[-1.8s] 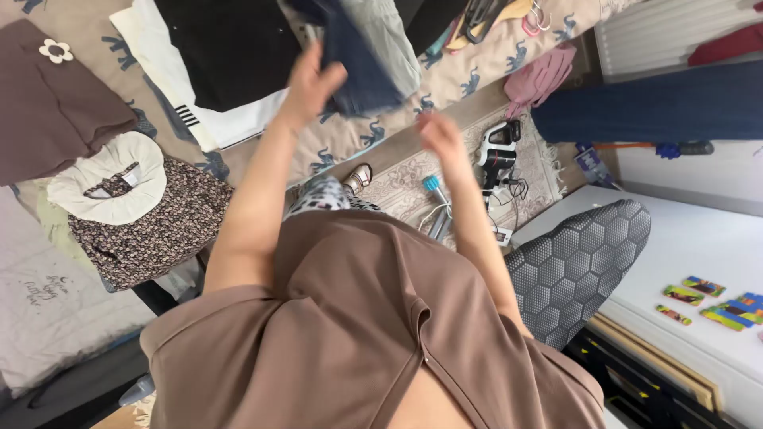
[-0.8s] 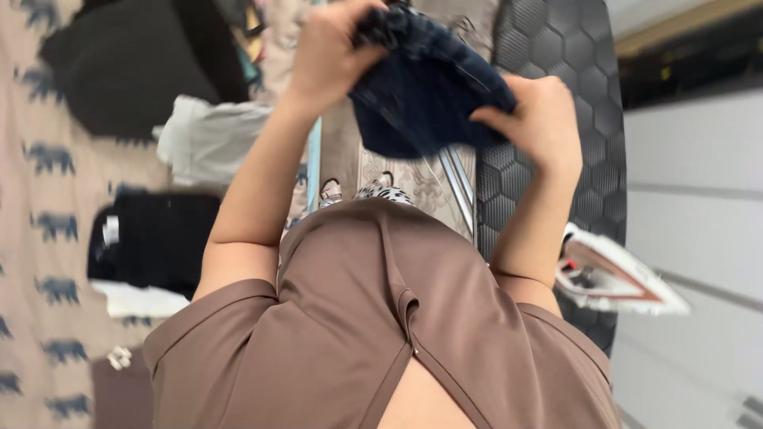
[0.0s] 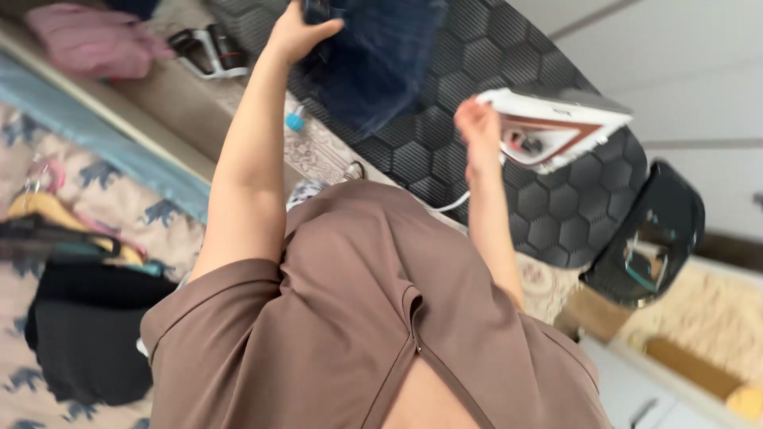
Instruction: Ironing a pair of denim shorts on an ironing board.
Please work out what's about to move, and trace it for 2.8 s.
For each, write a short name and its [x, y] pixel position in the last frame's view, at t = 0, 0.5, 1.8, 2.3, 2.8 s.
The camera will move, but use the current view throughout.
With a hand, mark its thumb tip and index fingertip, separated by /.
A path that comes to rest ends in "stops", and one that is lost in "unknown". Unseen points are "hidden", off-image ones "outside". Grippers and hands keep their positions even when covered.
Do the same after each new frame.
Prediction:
dark blue denim shorts: [372, 57] [366, 49] [342, 32] stops
white and copper steam iron: [548, 127] [553, 114] [383, 23] [402, 11] [416, 13]
left hand: [338, 22]/[326, 5] [328, 30]/[325, 25] outside outside outside
right hand: [460, 111]/[468, 101] [517, 138]/[549, 137] [394, 52]/[404, 43] [413, 51]/[426, 39] [426, 59]/[439, 49]

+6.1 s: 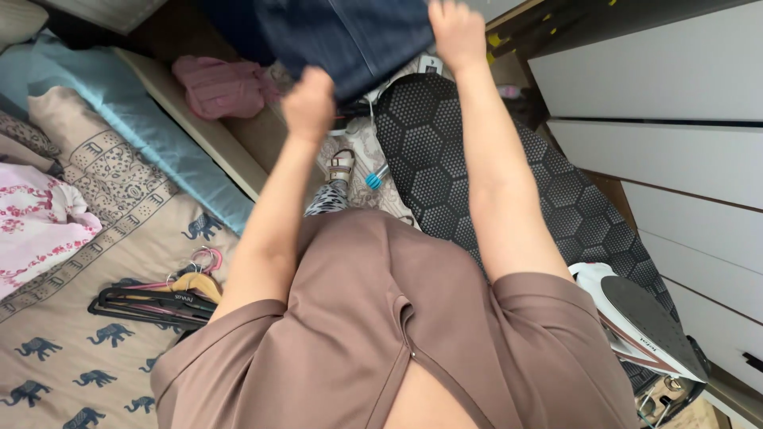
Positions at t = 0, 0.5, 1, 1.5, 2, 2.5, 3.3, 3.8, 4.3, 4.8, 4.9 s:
dark blue denim shorts: [348, 38] [412, 98] [426, 121] [440, 127] [453, 145] [441, 137] [435, 132] [430, 127] [444, 132] [429, 126] [429, 126]
left hand: [323, 82]/[324, 76] [394, 177]/[393, 177] [407, 199]/[404, 197] [417, 215]/[418, 210] [456, 141]/[459, 130] [451, 98]/[445, 78] [468, 92]/[451, 100] [461, 84]/[447, 94] [462, 115]/[481, 88] [495, 177]/[516, 138] [500, 190]/[521, 154]

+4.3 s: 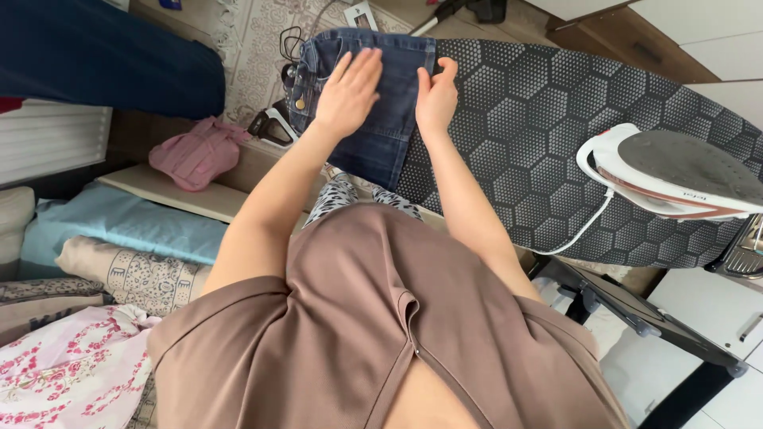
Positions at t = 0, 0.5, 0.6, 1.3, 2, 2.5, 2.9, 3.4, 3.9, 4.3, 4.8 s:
dark blue denim shorts: [372, 113] [354, 118] stops
white and copper steam iron: [670, 175] [670, 175] [675, 183] [573, 128] [384, 134] [362, 118] [404, 126] [391, 132] [428, 122] [390, 95] [380, 105]
left hand: [373, 92]/[372, 57] [442, 129]/[437, 81] [455, 138]/[453, 92] [295, 90]/[284, 88] [300, 80]/[290, 87] [263, 75]/[261, 81] [279, 85]/[275, 88] [315, 55]/[309, 56] [353, 49]/[339, 50] [322, 39]/[318, 42] [244, 50]/[243, 54]
right hand: [423, 69]/[440, 65] [587, 192]/[608, 205] [606, 193]/[641, 204] [596, 149]/[604, 134] [405, 138]/[409, 118] [388, 120]/[398, 103] [426, 127]/[437, 114] [415, 134]/[420, 116] [449, 126]/[460, 115] [409, 99]/[414, 80] [398, 104]/[401, 83]

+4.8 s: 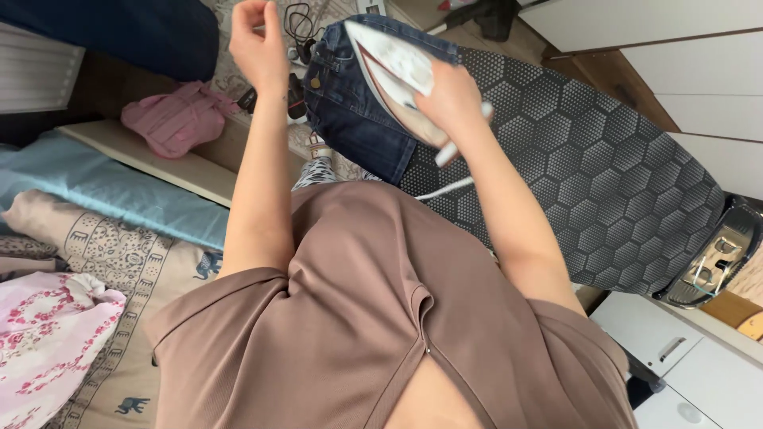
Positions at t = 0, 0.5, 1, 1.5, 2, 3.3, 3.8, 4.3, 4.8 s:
dark blue denim shorts: [364, 101] [364, 101] [364, 101] [364, 101] [364, 101] [374, 82] [374, 92] [369, 94] [390, 102]
white and copper steam iron: [408, 86] [418, 98] [423, 110] [425, 109] [465, 104] [588, 191] stops
left hand: [268, 1]/[265, 5] [331, 61]/[307, 60] [318, 59]/[301, 63] [289, 45]/[284, 54] [318, 70]/[302, 69] [328, 15]/[322, 22] [328, 17]/[326, 33] [316, 65]/[309, 63] [356, 33]/[350, 35]
right hand: [421, 89]/[427, 69] [432, 105]/[441, 87] [442, 120]/[446, 104] [443, 115]/[447, 99] [487, 109]/[498, 100] [478, 171]/[481, 166] [438, 70]/[449, 75] [395, 140]/[399, 137] [427, 143]/[428, 141]

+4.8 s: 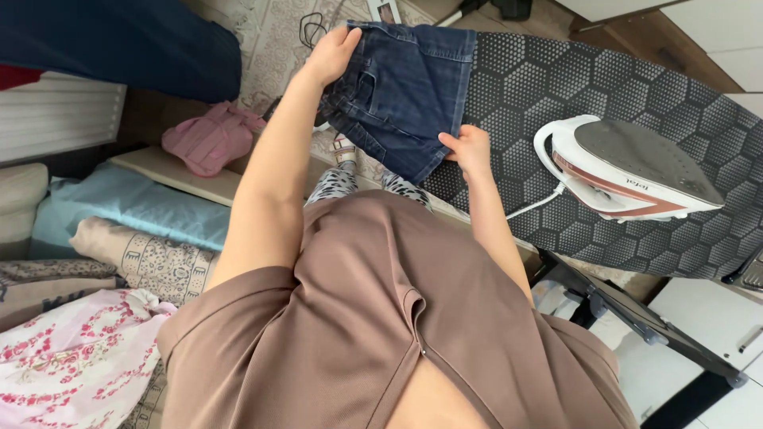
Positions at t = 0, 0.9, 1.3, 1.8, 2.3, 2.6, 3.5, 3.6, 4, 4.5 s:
dark blue denim shorts: [399, 98] [409, 93] [409, 94] [404, 94] [398, 95] [387, 87] stops
white and copper steam iron: [626, 169] [626, 169] [626, 169] [626, 169] [626, 169] [626, 169] [622, 158] [623, 144] [472, 152] [453, 172]
left hand: [358, 33]/[354, 36] [355, 119]/[365, 111] [348, 123]/[367, 109] [383, 99]/[387, 102] [372, 119]/[361, 105] [388, 139]/[392, 96] [424, 197]/[432, 171] [424, 194]/[427, 168] [374, 134]/[371, 133] [343, 68]/[328, 60]
right hand: [441, 135]/[442, 132] [473, 32]/[476, 55] [444, 118]/[437, 116] [446, 121]/[441, 120] [440, 131]/[450, 133] [407, 146]/[432, 99] [579, 175]/[603, 164] [585, 166]/[603, 154] [492, 150]/[497, 126] [469, 170]/[473, 152]

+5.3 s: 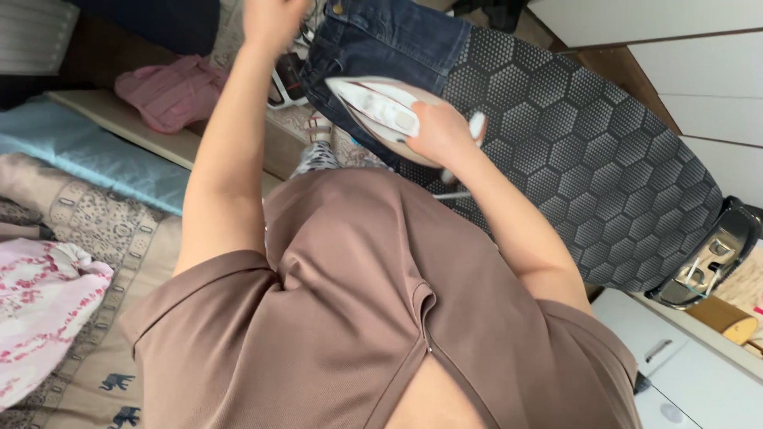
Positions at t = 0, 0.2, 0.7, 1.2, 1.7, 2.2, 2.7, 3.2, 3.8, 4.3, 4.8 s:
dark blue denim shorts: [384, 57] [384, 57] [384, 57] [384, 57] [384, 57] [384, 57] [384, 57] [384, 57] [384, 57] [373, 72] [364, 65]
white and copper steam iron: [396, 119] [425, 124] [394, 92] [424, 112] [420, 107] [406, 126] [398, 124] [399, 130] [491, 140] [609, 196] [595, 206]
left hand: [323, 4]/[305, 5] [344, 35]/[319, 25] [327, 9]/[315, 8] outside/[264, 2] [270, 19]/[270, 26] [270, 25]/[271, 31] [261, 32]/[261, 38] [268, 23]/[269, 29] [320, 69]/[311, 53] [305, 103]/[306, 63] [315, 57]/[315, 37]
right hand: [411, 130]/[414, 119] [437, 145]/[444, 126] [405, 104]/[413, 88] [434, 124]/[442, 108] [432, 119]/[442, 99] [420, 140]/[424, 125] [412, 137]/[413, 122] [417, 146]/[418, 134] [524, 158]/[533, 145] [569, 209]/[609, 204] [512, 198]/[516, 200]

